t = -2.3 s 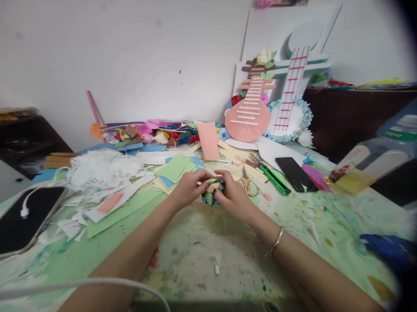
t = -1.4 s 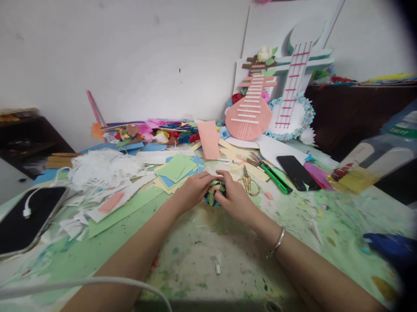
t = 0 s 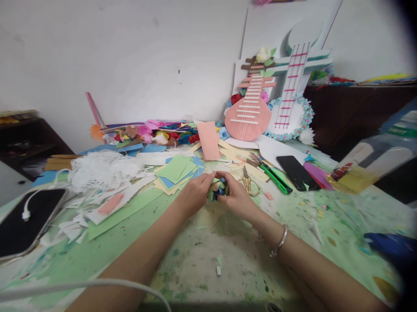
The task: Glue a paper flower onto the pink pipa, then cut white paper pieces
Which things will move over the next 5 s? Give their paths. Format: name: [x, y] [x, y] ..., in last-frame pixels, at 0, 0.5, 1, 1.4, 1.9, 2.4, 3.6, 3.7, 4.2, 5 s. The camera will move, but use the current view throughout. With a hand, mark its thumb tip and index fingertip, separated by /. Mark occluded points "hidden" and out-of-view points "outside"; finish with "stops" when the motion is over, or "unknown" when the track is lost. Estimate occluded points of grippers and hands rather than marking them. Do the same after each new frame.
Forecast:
green, blue and yellow paper flower: [217, 189] [215, 183] [212, 190] [213, 195] [211, 203] [209, 213] [210, 216] [212, 219] [212, 216] [211, 214]
left hand: [208, 185]/[218, 176] [217, 187]/[219, 168] [219, 195]/[218, 181] [218, 198]/[221, 187] [212, 183]/[214, 187] [212, 196]/[212, 195] [212, 199]/[210, 199] [213, 201]/[210, 201] [211, 202]/[211, 202] [214, 197]/[212, 198]
right hand: [220, 196]/[214, 174] [217, 191]/[215, 171] [221, 184]/[216, 183] [223, 186]/[221, 189] [220, 187]/[217, 190] [216, 196]/[218, 200] [215, 197]/[217, 204] [215, 200]/[217, 205] [221, 201]/[223, 206] [217, 197]/[216, 200]

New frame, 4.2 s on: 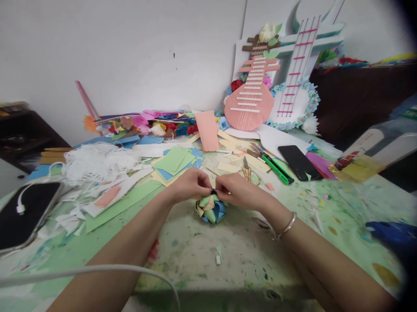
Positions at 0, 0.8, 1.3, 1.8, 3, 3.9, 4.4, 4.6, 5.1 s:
green, blue and yellow paper flower: [211, 207] [210, 205] [211, 205] [210, 202] [215, 196] [215, 187] [213, 178] [211, 174] [212, 171]
left hand: [210, 193]/[210, 193] [213, 189]/[211, 189] [214, 192]/[211, 190] [209, 189]/[208, 189] [212, 187]/[214, 183] [219, 189]/[218, 178] [217, 178]/[212, 168] [215, 174]/[212, 162] [213, 175]/[216, 160]
right hand: [220, 193]/[222, 197] [216, 188]/[215, 191] [218, 190]/[216, 191] [220, 188]/[217, 191] [225, 183]/[225, 193] [225, 180]/[223, 187] [227, 169]/[221, 172] [218, 174]/[219, 164] [220, 176]/[217, 162]

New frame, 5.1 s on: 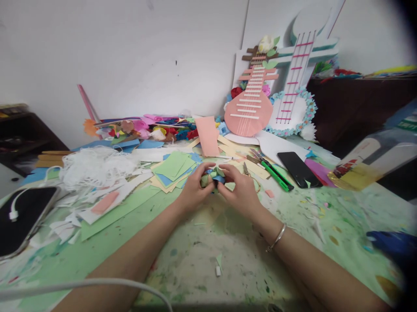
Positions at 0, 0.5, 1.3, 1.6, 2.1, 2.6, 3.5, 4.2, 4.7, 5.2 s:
green, blue and yellow paper flower: [213, 178] [218, 189] [224, 189] [225, 190] [226, 193] [225, 194] [222, 187] [221, 187] [220, 191] [218, 190]
left hand: [214, 182]/[217, 167] [217, 184]/[219, 178] [223, 187]/[217, 182] [224, 188]/[218, 183] [224, 188]/[216, 182] [225, 189]/[218, 182] [221, 180]/[220, 176] [217, 177]/[222, 174] [219, 177]/[223, 179] [213, 172]/[223, 174]
right hand: [220, 183]/[218, 168] [223, 179]/[220, 176] [222, 181]/[219, 181] [224, 180]/[222, 182] [227, 182]/[222, 187] [221, 183]/[219, 184] [223, 181]/[222, 175] [220, 181]/[219, 178] [220, 184]/[219, 181] [222, 188]/[218, 188]

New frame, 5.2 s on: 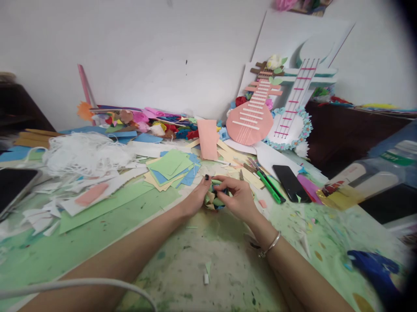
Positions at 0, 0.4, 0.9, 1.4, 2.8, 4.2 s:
left hand: [212, 176]/[221, 179] [220, 190]/[223, 177] [215, 191]/[214, 182] [218, 189]/[214, 184] [211, 190]/[217, 181] [212, 186]/[214, 180]
right hand: [219, 193]/[215, 192] [229, 184]/[224, 176] [223, 188]/[211, 181] [224, 183]/[216, 180] [225, 184]/[218, 178] [218, 182]/[217, 179]

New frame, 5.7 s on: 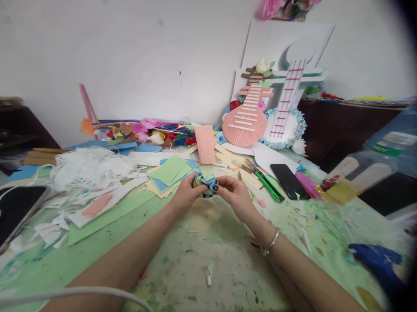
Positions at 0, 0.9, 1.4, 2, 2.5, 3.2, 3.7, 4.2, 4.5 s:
left hand: [210, 186]/[208, 181] [208, 188]/[208, 182] [208, 183]/[206, 181] [207, 184]/[207, 180] [207, 190]/[209, 184] [204, 187]/[205, 181] [210, 186]/[209, 181] [206, 188]/[207, 180] [204, 192]/[210, 184]

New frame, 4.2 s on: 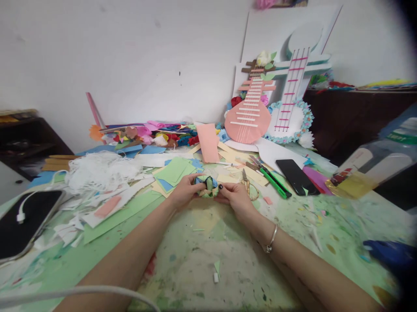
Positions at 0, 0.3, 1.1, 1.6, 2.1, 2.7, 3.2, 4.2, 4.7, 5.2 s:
green, blue and yellow paper flower: [207, 186] [207, 188] [212, 187] [213, 190] [213, 189] [208, 201] [208, 203] [211, 187] stops
left hand: [210, 187]/[211, 179] [208, 191]/[213, 183] [208, 189]/[215, 177] [211, 190]/[216, 180] [212, 190]/[216, 179] [208, 191]/[209, 193] [207, 193]/[205, 197] [209, 193]/[216, 180] stops
right hand: [216, 185]/[212, 186] [215, 188]/[211, 188] [224, 187]/[217, 170] [224, 190]/[219, 174] [224, 188]/[218, 174] [218, 201]/[205, 188] [216, 202]/[205, 194] [221, 191]/[217, 180] [221, 190]/[215, 182] [218, 194]/[215, 178]

